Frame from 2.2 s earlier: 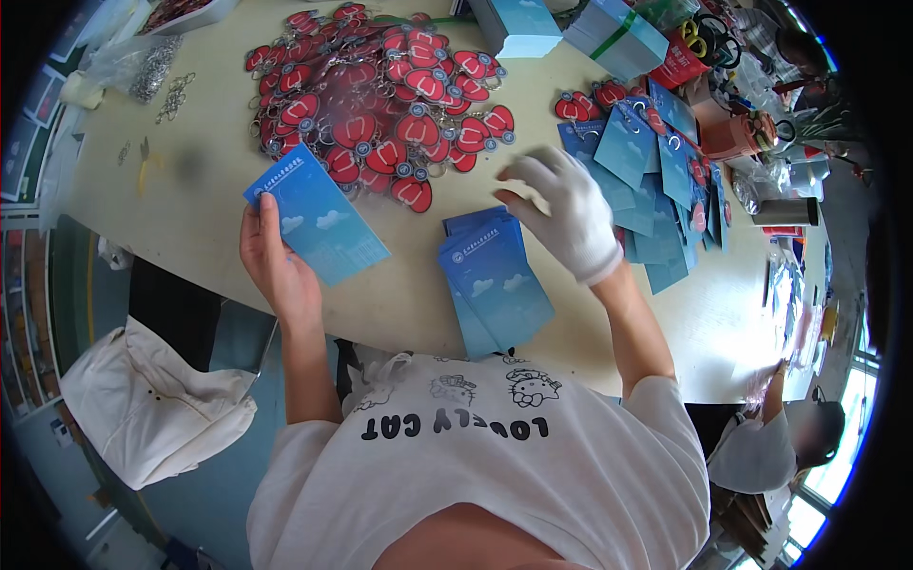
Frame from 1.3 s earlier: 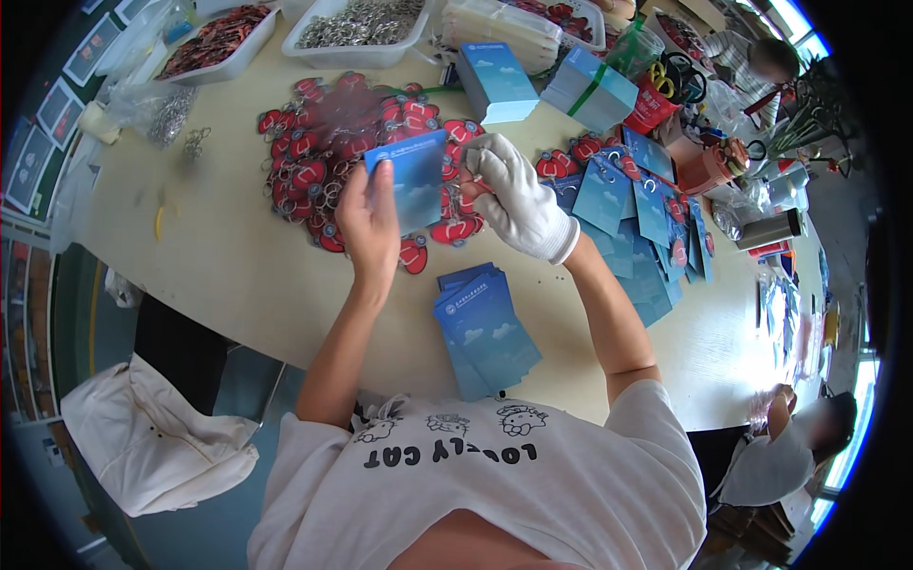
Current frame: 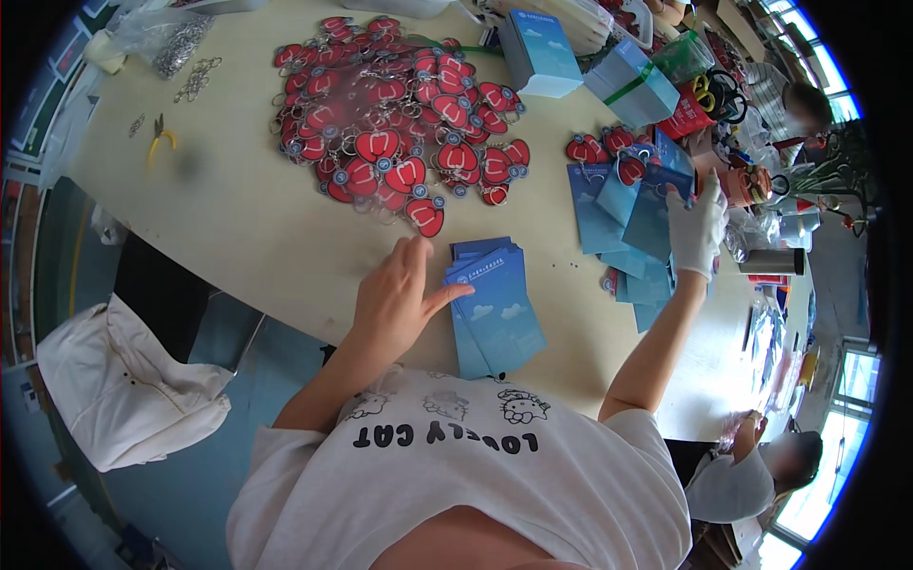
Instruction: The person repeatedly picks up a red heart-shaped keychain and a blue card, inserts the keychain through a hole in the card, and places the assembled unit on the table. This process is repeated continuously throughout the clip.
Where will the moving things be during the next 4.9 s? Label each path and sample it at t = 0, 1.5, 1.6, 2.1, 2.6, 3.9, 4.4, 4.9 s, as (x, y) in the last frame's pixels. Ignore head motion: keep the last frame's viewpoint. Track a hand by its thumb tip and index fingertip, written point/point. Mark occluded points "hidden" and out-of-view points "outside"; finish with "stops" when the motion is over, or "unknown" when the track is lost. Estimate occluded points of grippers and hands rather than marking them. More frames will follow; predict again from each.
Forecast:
blue cloud-print card: (496, 309) (506, 207) (517, 210) (528, 234) (647, 201) stops
red heart keychain: hidden (517, 230) (514, 243) (511, 268) hidden hidden hidden hidden
blue cloud-print card: hidden hidden hidden hidden (493, 287) (497, 188) (504, 216) (507, 219)
red heart keychain: hidden hidden hidden hidden hidden (500, 224) (496, 256) (498, 260)
left hand: (461, 282)/(429, 259) (500, 195)/(488, 164) (503, 192)/(490, 157) (514, 220)/(495, 161) (474, 268)/(450, 246) (486, 197)/(484, 169) (495, 194)/(484, 154) (497, 191)/(488, 154)
right hand: (691, 197)/(712, 174) (540, 190)/(554, 173) (543, 183)/(563, 159) (547, 213)/(546, 166) (472, 180)/(476, 162) (513, 198)/(536, 171) (530, 201)/(536, 154) (535, 206)/(540, 154)

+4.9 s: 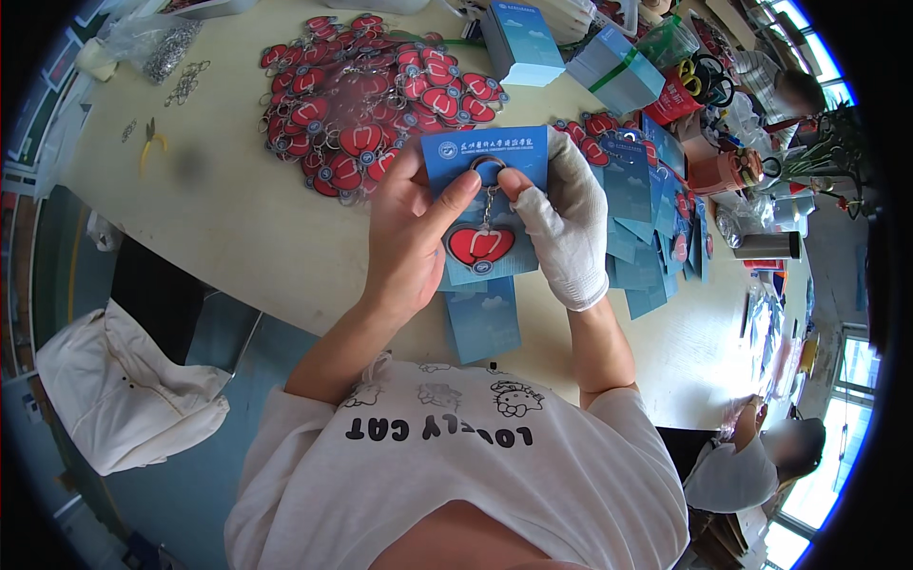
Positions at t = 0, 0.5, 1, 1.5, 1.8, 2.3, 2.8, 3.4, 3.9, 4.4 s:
blue cloud-print card: (486, 202) (613, 221) (640, 172) (640, 172) (640, 172) hidden hidden hidden hidden hidden
red heart keychain: (481, 245) (578, 238) (618, 167) (618, 167) (618, 167) (618, 167) (618, 167) (618, 167) hidden hidden
blue cloud-print card: (459, 285) (459, 285) (432, 239) (333, 189) (340, 168) (433, 158) (450, 150) (476, 160) (546, 193) hidden
red heart keychain: hidden hidden hidden hidden (486, 167) (468, 194) (463, 192) (458, 204) (524, 227) hidden
left hand: (474, 175)/(465, 140) (472, 244)/(451, 184) (422, 247)/(421, 221) (321, 194)/(309, 171) (336, 172)/(322, 152) (444, 159)/(427, 129) (444, 136)/(432, 115) (447, 154)/(442, 126) (519, 216)/(490, 147) (458, 267)/(440, 237)
right hand: (515, 190)/(518, 138) (637, 201)/(647, 155) (465, 176)/(456, 160) (443, 179)/(441, 164) (470, 169)/(468, 153) (468, 148)/(482, 139) (471, 145)/(489, 129) (486, 153)/(528, 96) (568, 187)/(589, 137) (594, 145)/(605, 124)

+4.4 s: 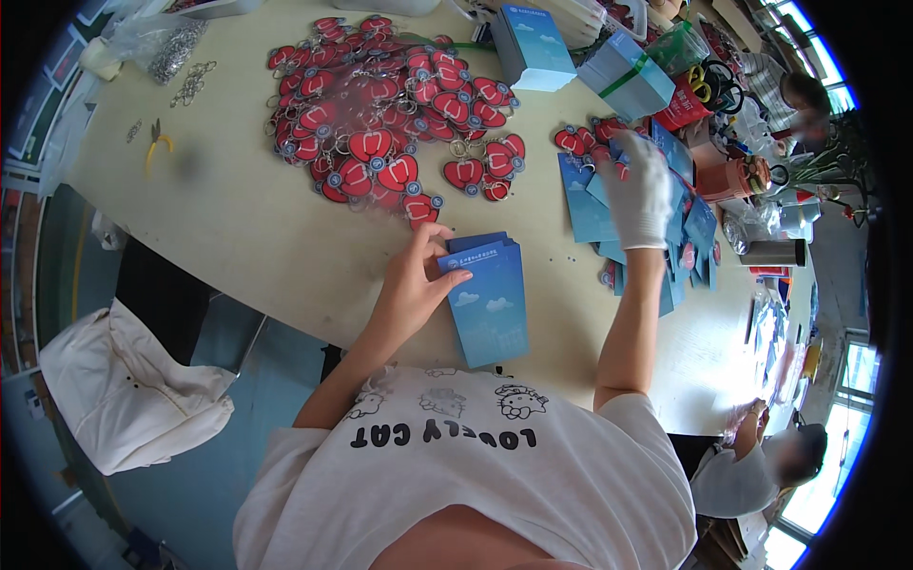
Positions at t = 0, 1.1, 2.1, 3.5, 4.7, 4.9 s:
blue cloud-print card: (485, 302) (488, 309) (526, 198) (671, 251) stops
red heart keychain: hidden (569, 187) (510, 236) (643, 217) stops
blue cloud-print card: hidden hidden (506, 306) (460, 241) (486, 191) (489, 199)
red heart keychain: hidden hidden hidden (504, 150) (485, 229) (487, 239)
left hand: (469, 274)/(451, 244) (460, 256)/(453, 245) (505, 193)/(500, 166) (435, 230)/(430, 217) (478, 190)/(477, 171) (483, 193)/(475, 156)
right hand: (606, 153)/(618, 133) (598, 149)/(587, 150) (530, 188)/(553, 172) (494, 150)/(496, 142) (506, 194)/(553, 158) (507, 196)/(550, 154)

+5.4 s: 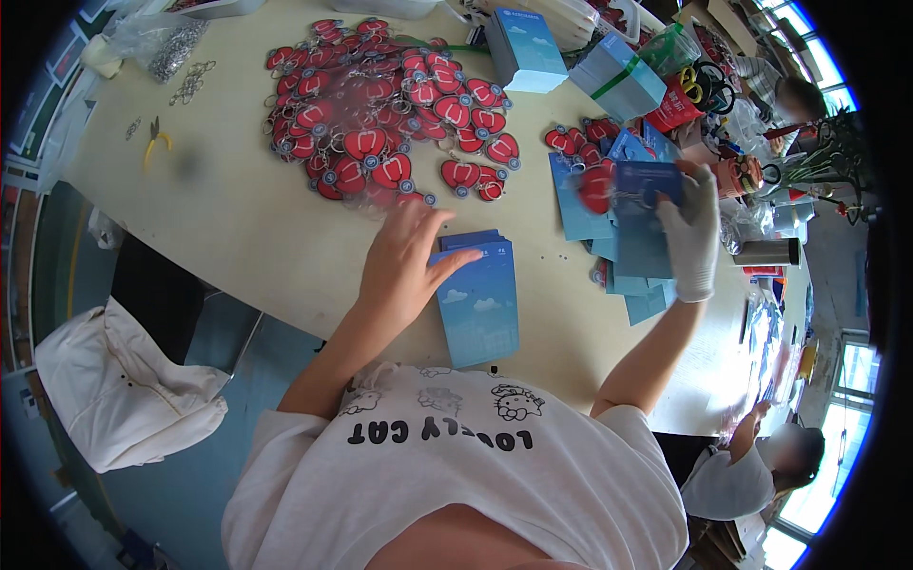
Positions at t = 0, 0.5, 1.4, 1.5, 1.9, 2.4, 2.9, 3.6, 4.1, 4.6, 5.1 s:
blue cloud-print card: (646, 218) (663, 242) (663, 242) (663, 242) (663, 242) (663, 242) hidden hidden hidden hidden hidden
red heart keychain: (596, 188) (632, 209) (632, 209) (632, 209) (632, 209) (632, 209) hidden hidden hidden hidden hidden
blue cloud-print card: (478, 302) (469, 306) (489, 205) (491, 205) (497, 199) (500, 231) (659, 229) stops
red heart keychain: (489, 185) (492, 187) (484, 229) (487, 232) (486, 230) (489, 259) (650, 210) stops
blue cloud-print card: hidden hidden (494, 268) (494, 268) (494, 268) (484, 240) (477, 223) (342, 162) (434, 99) (466, 109) (482, 145)
red heart keychain: hidden hidden hidden hidden hidden hidden (455, 178) (455, 178) (482, 189) (512, 151) (485, 172)
left hand: (468, 247)/(452, 209) (449, 273)/(432, 257) (473, 186)/(466, 169) (478, 191)/(471, 173) (485, 193)/(475, 164) (501, 210)/(477, 166) (473, 246)/(440, 204) (319, 170)/(315, 141) (415, 84)/(411, 63) (450, 110)/(455, 94) (481, 134)/(485, 121)
right hand: (655, 200)/(678, 161) (510, 204)/(510, 188) (519, 198)/(530, 181) (515, 196)/(530, 178) (516, 192)/(546, 146) (520, 212)/(532, 157) (691, 202)/(713, 186) (457, 194)/(475, 155) (479, 197)/(481, 178) (505, 168)/(518, 145) (511, 139)/(537, 118)

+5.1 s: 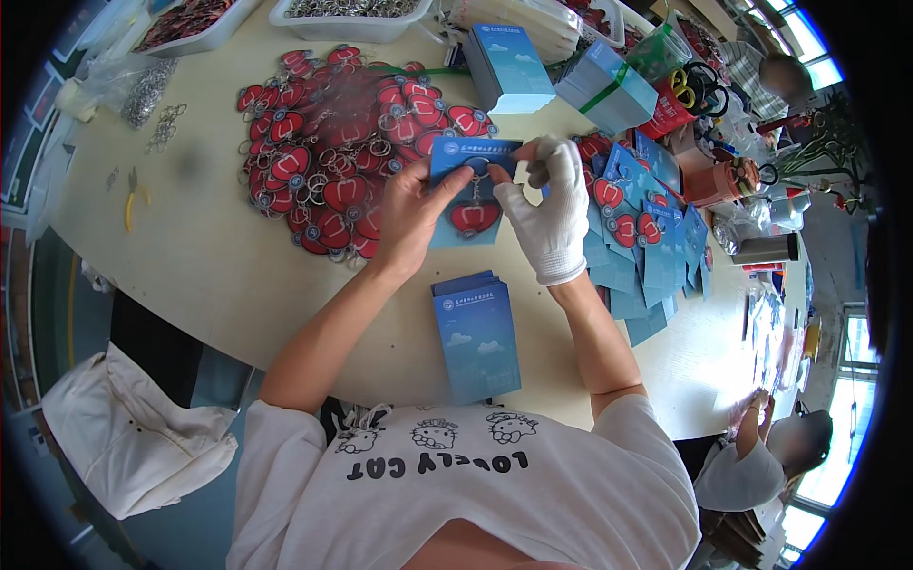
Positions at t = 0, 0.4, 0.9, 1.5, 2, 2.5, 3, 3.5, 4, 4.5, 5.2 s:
blue cloud-print card: (471, 191) (468, 194) (643, 214) (654, 250) (654, 250) hidden hidden hidden hidden hidden hidden
red heart keychain: (475, 215) (461, 228) (599, 206) hidden hidden hidden hidden hidden hidden hidden hidden
heap of red heart keychains: (349, 150) (349, 150) (349, 150) (349, 150) (349, 150) (346, 147) (328, 160) (340, 155) (337, 156) (351, 198) (308, 162)
thin loose stack of blue cards: (476, 338) (476, 338) (476, 338) (476, 338) (472, 342) (464, 338) (464, 338) (464, 338) (464, 338) (464, 338) (408, 354)
thick stack of blue cards: (509, 67) (509, 67) (509, 67) (509, 67) (509, 67) (509, 67) (509, 67) (522, 70) (538, 77) stops
left hand: (468, 175)/(472, 160) (468, 173)/(460, 143) (503, 245)/(485, 209) (455, 320)/(442, 298) (436, 313)/(427, 301) (381, 278)/(327, 234) (325, 247)/(266, 174) (324, 240)/(266, 176) (322, 235)/(266, 175) (301, 227)/(254, 181) (386, 340)/(352, 300)
right hand: (501, 178)/(528, 155) (488, 185)/(513, 146) (646, 193)/(650, 158) (497, 204)/(490, 173) (453, 225)/(463, 178) (424, 93)/(431, 82) (375, 142)/(385, 118) (434, 84)/(445, 58) (390, 60)/(392, 48) (486, 202)/(468, 158) (432, 359)/(425, 294)

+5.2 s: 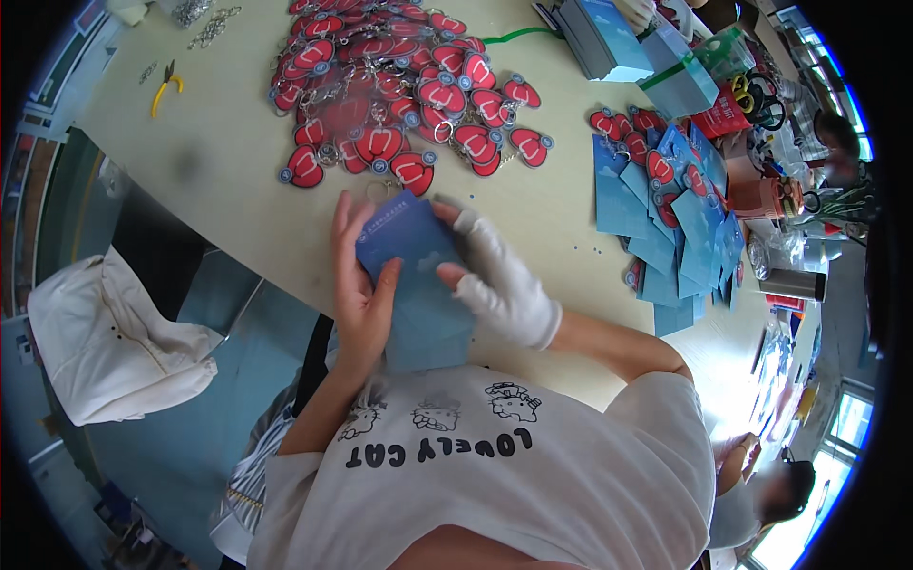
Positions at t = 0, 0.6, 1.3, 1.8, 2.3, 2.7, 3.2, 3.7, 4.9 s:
blue cloud-print card: hidden (420, 277) (401, 197) (468, 99) (433, 92) (428, 93) (430, 110) (673, 177) (675, 175)
red heart keychain: (478, 147) (486, 164) (511, 154) (484, 145) (446, 155) (441, 151) (440, 166) (630, 151) (651, 162)
blue cloud-print card: hidden hidden (394, 239) (394, 239) (394, 239) (394, 239) (394, 239) (389, 209) (500, 114)
thin loose stack of blue cards: (418, 282) (422, 291) (430, 302) stops
left hand: (397, 260)/(370, 206) (397, 265)/(358, 219) (344, 190)/(332, 160) (460, 102)/(463, 75) (441, 97)/(437, 73) (433, 86)/(436, 65) (428, 88)/(422, 55) (389, 186)/(343, 170) (481, 123)/(491, 102)
right hand: (446, 287)/(453, 212) (484, 192)/(479, 147) (523, 146)/(518, 125) (483, 94)/(477, 81) (460, 88)/(488, 51) (466, 95)/(472, 68) (470, 106)/(486, 60) (682, 128)/(694, 88) (522, 128)/(551, 106)

